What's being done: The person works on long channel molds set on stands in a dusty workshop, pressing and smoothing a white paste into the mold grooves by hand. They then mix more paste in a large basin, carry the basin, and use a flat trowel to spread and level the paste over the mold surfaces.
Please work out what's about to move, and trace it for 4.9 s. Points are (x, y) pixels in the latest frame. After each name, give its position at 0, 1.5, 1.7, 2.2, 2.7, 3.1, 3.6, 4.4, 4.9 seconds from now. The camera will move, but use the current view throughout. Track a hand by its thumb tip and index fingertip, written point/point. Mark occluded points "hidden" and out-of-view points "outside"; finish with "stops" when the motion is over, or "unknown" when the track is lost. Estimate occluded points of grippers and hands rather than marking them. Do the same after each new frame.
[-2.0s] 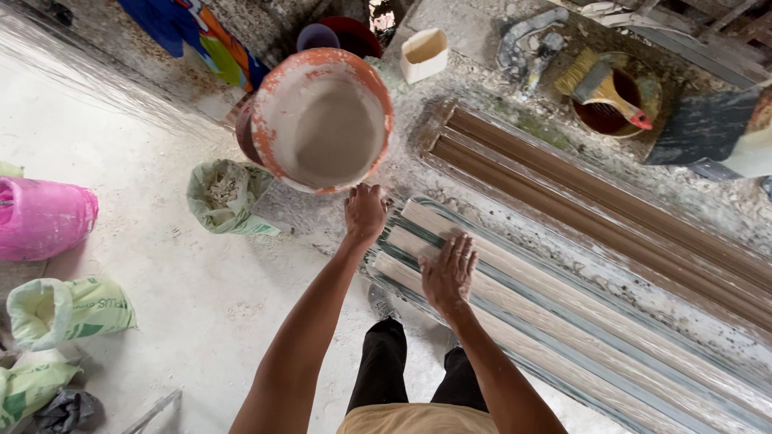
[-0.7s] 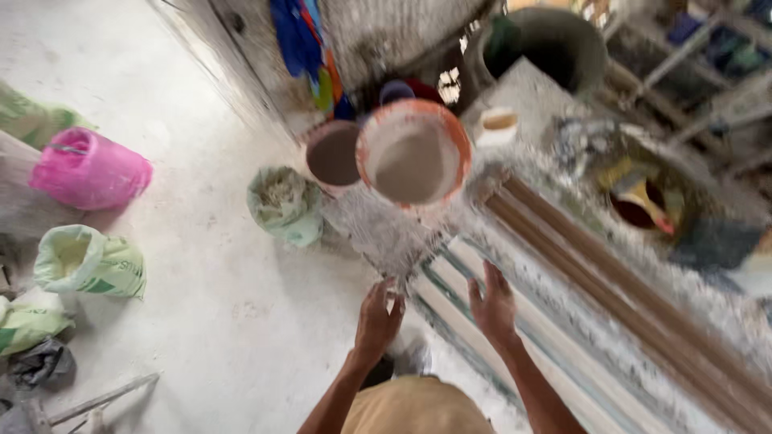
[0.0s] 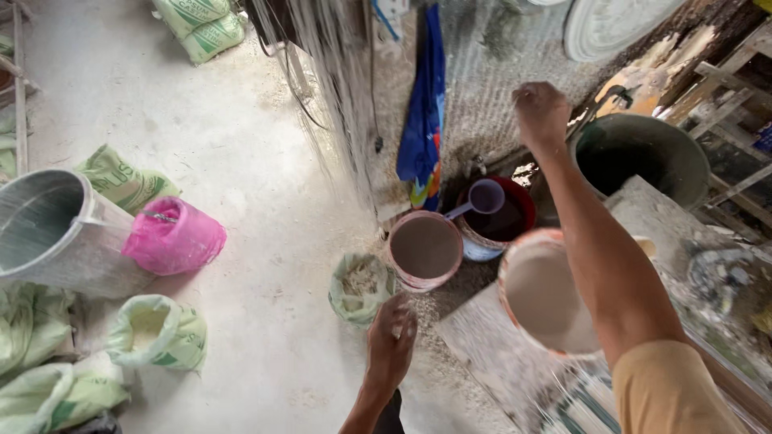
small bunch of thin wire loops: hidden (565, 29) (560, 40) (509, 148) (457, 260) (552, 413) outside outside outside
left hand: (411, 316)/(403, 297) (367, 313)/(364, 298) (369, 313)/(366, 298) (374, 299)/(373, 285) (456, 273)/(450, 268) (532, 403)/(546, 401) outside outside outside
right hand: (517, 87)/(517, 86) (585, 31)/(578, 32) (572, 47)/(568, 48) (502, 128)/(498, 133) (473, 279)/(465, 272) (561, 403)/(547, 403) outside outside outside

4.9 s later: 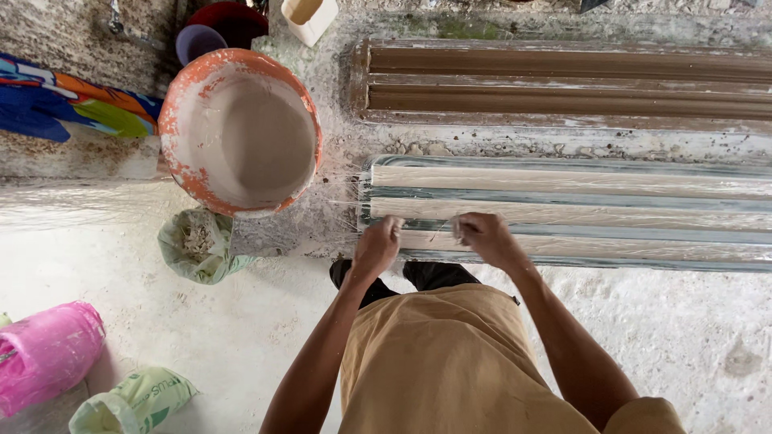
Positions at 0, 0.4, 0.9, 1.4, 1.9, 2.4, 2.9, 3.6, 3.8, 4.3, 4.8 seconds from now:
small bunch of thin wire loops: (434, 229) (485, 213) (485, 213) (485, 213) (485, 213) (485, 213) (485, 213) (485, 213) (485, 213) (493, 224) (416, 205)
left hand: (395, 225)/(398, 223) (360, 222)/(363, 214) (361, 198)/(359, 193) (359, 185)/(360, 184) (356, 204)/(352, 205) (342, 207)/(340, 203) (373, 210)/(349, 200) (380, 208)/(349, 197) (380, 209)/(350, 198) (367, 214)/(344, 202) (413, 207)/(409, 190)
right hand: (461, 229)/(457, 222) (513, 207)/(521, 211) (390, 191)/(380, 191) (380, 190)/(377, 180) (372, 212)/(368, 193) (351, 206)/(352, 201) (390, 206)/(405, 194) (396, 251)/(397, 220) (406, 252)/(408, 220) (493, 230)/(496, 224) (430, 197)/(429, 197)

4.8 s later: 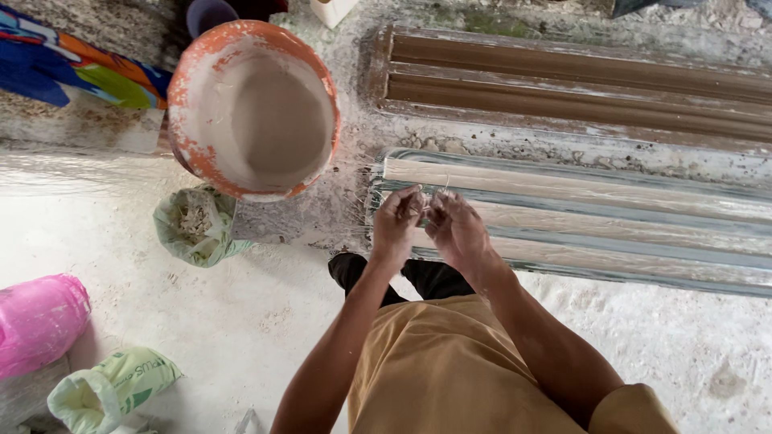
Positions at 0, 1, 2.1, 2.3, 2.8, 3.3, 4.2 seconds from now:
small bunch of thin wire loops: (427, 205) (356, 170) hidden hidden hidden hidden hidden
left hand: (422, 206)/(419, 188) (347, 174)/(340, 163) (392, 177)/(358, 158) (391, 175)/(362, 155) (422, 232)/(417, 215) (386, 259)/(390, 247) (360, 237)/(361, 225)
right hand: (441, 197)/(440, 198) (354, 171)/(360, 165) (398, 215)/(404, 187) (422, 210)/(432, 187) (470, 233)/(470, 224) (411, 253)/(406, 246) (404, 236)/(405, 233)

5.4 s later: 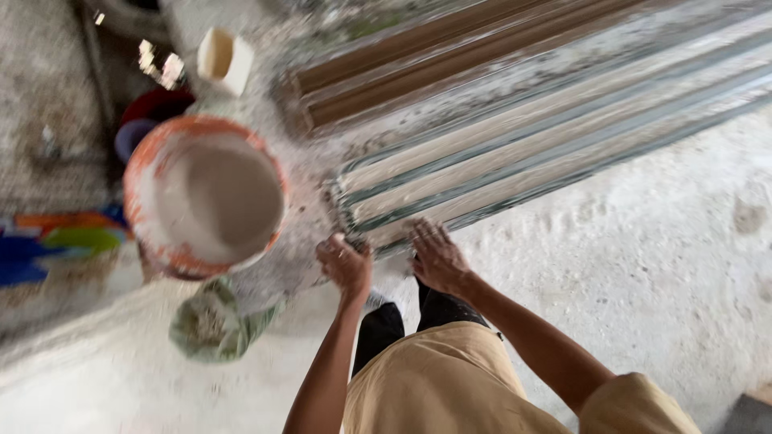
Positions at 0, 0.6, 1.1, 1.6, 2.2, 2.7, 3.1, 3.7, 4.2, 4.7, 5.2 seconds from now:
left hand: (369, 242)/(335, 236) (362, 244)/(331, 236) (413, 227)/(377, 187) (370, 235)/(345, 196) (371, 202)/(345, 172) (360, 192)/(327, 179) (364, 202)/(332, 195) (433, 171)/(406, 161) (561, 81)/(532, 70) (554, 91)/(532, 83) (544, 110)/(519, 105)
right hand: (408, 259)/(408, 227) (437, 210)/(438, 197) (417, 221)/(413, 216) (442, 227)/(447, 210) (443, 186)/(447, 184) (413, 70)/(414, 73) outside outside outside outside outside

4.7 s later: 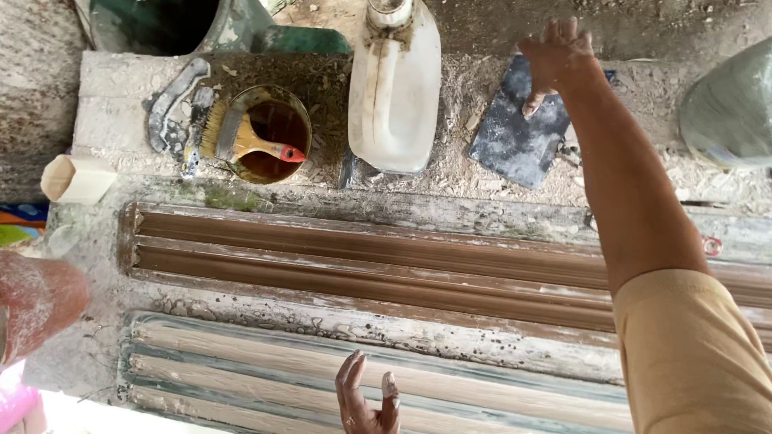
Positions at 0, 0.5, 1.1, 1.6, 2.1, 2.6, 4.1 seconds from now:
dark flat rectangular trowel blade: (523, 123) (527, 121) outside (306, 293) (132, 374) (138, 331) outside
left hand: (388, 375)/(361, 358) (383, 377)/(355, 360) (368, 402)/(344, 381) outside (228, 364)/(200, 339) (217, 339)/(185, 308) outside/(599, 377)
right hand: (524, 119)/(515, 35) (527, 105)/(517, 37) outside (425, 283)/(423, 278) (213, 340)/(194, 332) (218, 317)/(187, 297) (652, 428)/(626, 388)

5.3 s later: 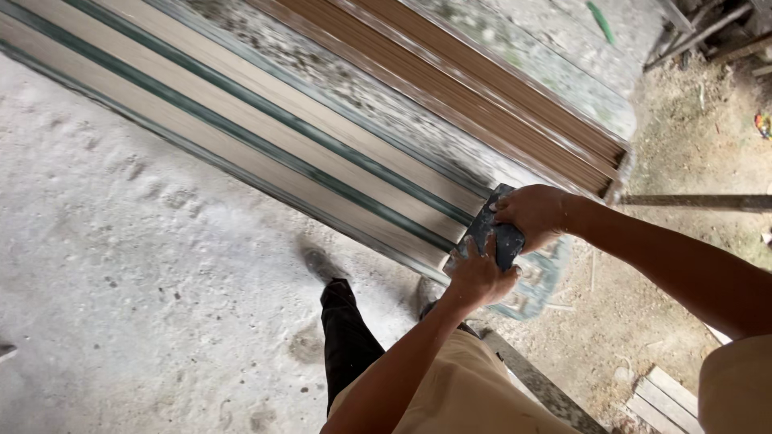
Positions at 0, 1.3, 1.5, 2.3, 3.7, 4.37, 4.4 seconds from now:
dark flat rectangular trowel blade: (489, 234) (458, 315) (461, 314) (58, 176) outside outside outside
left hand: (518, 270)/(487, 234) (432, 330)/(448, 305) (440, 323)/(452, 305) outside outside outside outside
right hand: (514, 253)/(498, 223) (457, 341)/(470, 315) (469, 339)/(468, 324) (136, 181)/(120, 164) outside outside outside

